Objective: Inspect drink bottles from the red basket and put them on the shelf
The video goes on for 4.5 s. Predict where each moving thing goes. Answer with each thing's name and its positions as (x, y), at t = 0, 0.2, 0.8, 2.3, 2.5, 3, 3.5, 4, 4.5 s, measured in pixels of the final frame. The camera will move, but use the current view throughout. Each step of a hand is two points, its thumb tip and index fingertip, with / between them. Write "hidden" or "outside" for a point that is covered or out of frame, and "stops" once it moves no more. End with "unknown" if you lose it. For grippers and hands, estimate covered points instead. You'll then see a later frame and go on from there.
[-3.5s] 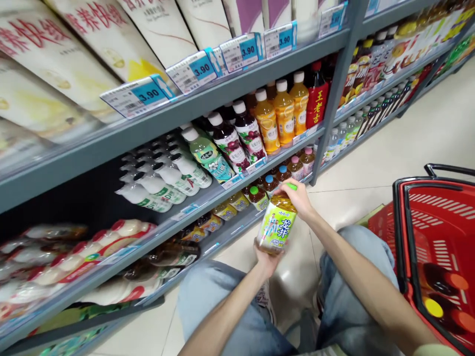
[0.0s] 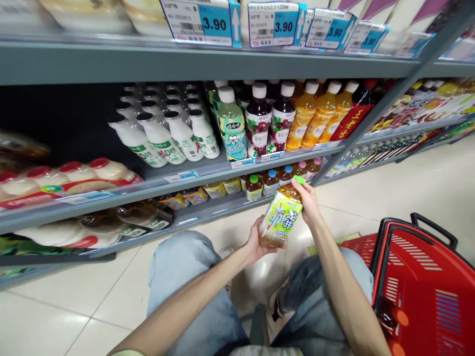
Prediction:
green-capped green tea bottle: (282, 215) (282, 214) (289, 204) (273, 206) (269, 208) (274, 206) (293, 211) (293, 206) (290, 207)
left hand: (265, 217)/(284, 231) (264, 216)/(284, 230) (271, 211)/(274, 208) (253, 212)/(257, 209) (250, 216)/(255, 217) (256, 215)/(260, 217) (275, 232)/(258, 210) (267, 233)/(264, 235) (267, 226)/(275, 205)
right hand: (292, 180)/(291, 181) (290, 180)/(290, 180) (305, 174)/(301, 177) (278, 191)/(280, 184) (270, 201)/(278, 184) (275, 200)/(289, 181) (321, 184)/(310, 182) (328, 180)/(317, 179) (317, 178)/(304, 187)

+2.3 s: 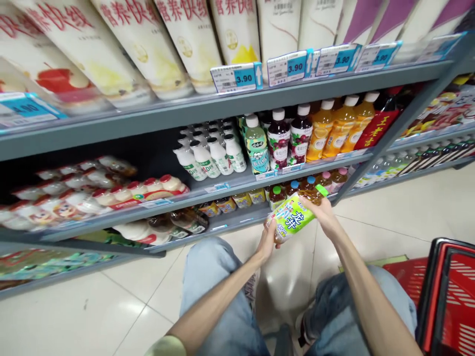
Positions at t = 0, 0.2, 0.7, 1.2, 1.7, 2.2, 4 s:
green-capped green tea bottle: (295, 215) (288, 215) (289, 213) (301, 217) (306, 215) (306, 215) hidden
left hand: (275, 219)/(280, 217) (273, 222)/(278, 225) (279, 222)/(282, 225) (297, 240)/(280, 217) (289, 240)/(286, 242) (289, 234)/(296, 213) (259, 250)/(264, 239)
right hand: (299, 199)/(301, 193) (291, 209)/(299, 193) (296, 208)/(310, 190) (341, 192)/(329, 191) (349, 189)/(339, 187) (338, 187)/(326, 196) unknown

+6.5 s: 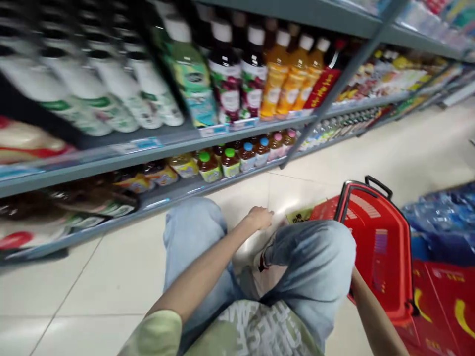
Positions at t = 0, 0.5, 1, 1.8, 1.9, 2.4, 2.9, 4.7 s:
yellow-capped fruit tea bottle: hidden hidden (341, 208) (263, 173) (266, 173) (277, 183) (282, 189) (285, 197)
left hand: (268, 224)/(268, 217) (268, 226)/(272, 213) (281, 220)/(286, 183) (241, 183)/(249, 177) (245, 186)/(253, 180) (269, 215)/(253, 182) (272, 224)/(256, 185) unknown

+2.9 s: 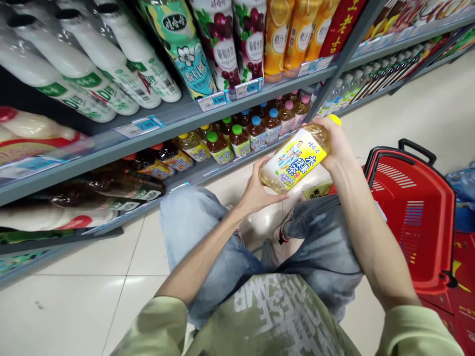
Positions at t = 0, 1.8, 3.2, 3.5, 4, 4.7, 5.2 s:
yellow-capped fruit tea bottle: (298, 158) (302, 167) (297, 172) (296, 170) (291, 170) stops
right hand: (312, 117)/(309, 122) (301, 115)/(300, 123) (292, 128)/(297, 130) (296, 124)/(301, 127) (292, 125)/(294, 128) (290, 126)/(293, 127) (292, 118)/(294, 123)

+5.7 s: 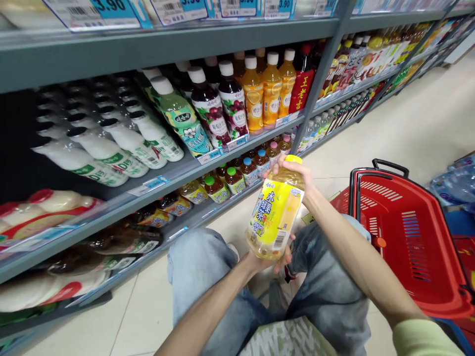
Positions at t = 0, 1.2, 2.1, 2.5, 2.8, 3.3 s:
yellow-capped fruit tea bottle: (275, 212) (269, 203) (262, 218) (231, 224) (215, 230) hidden
left hand: (272, 240)/(293, 242) (261, 218)/(263, 210) (271, 228)/(259, 203) (242, 231)/(232, 212) (221, 238)/(206, 225) unknown
right hand: (281, 163)/(281, 166) (268, 169)/(270, 170) (249, 215)/(251, 208) (222, 230)/(221, 221) (224, 240)/(220, 228) (254, 248)/(249, 244)

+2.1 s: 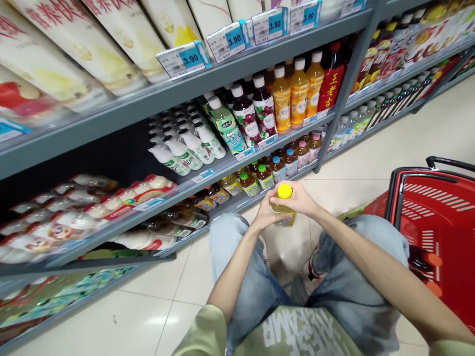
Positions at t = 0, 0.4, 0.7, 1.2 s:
yellow-capped fruit tea bottle: (284, 206) (258, 209) (246, 214) hidden
left hand: (292, 216)/(283, 193) (267, 217)/(260, 200) (250, 222)/(239, 210) unknown
right hand: (272, 201)/(274, 196) (251, 213)/(250, 205) (253, 222)/(250, 212) (277, 234)/(273, 230)

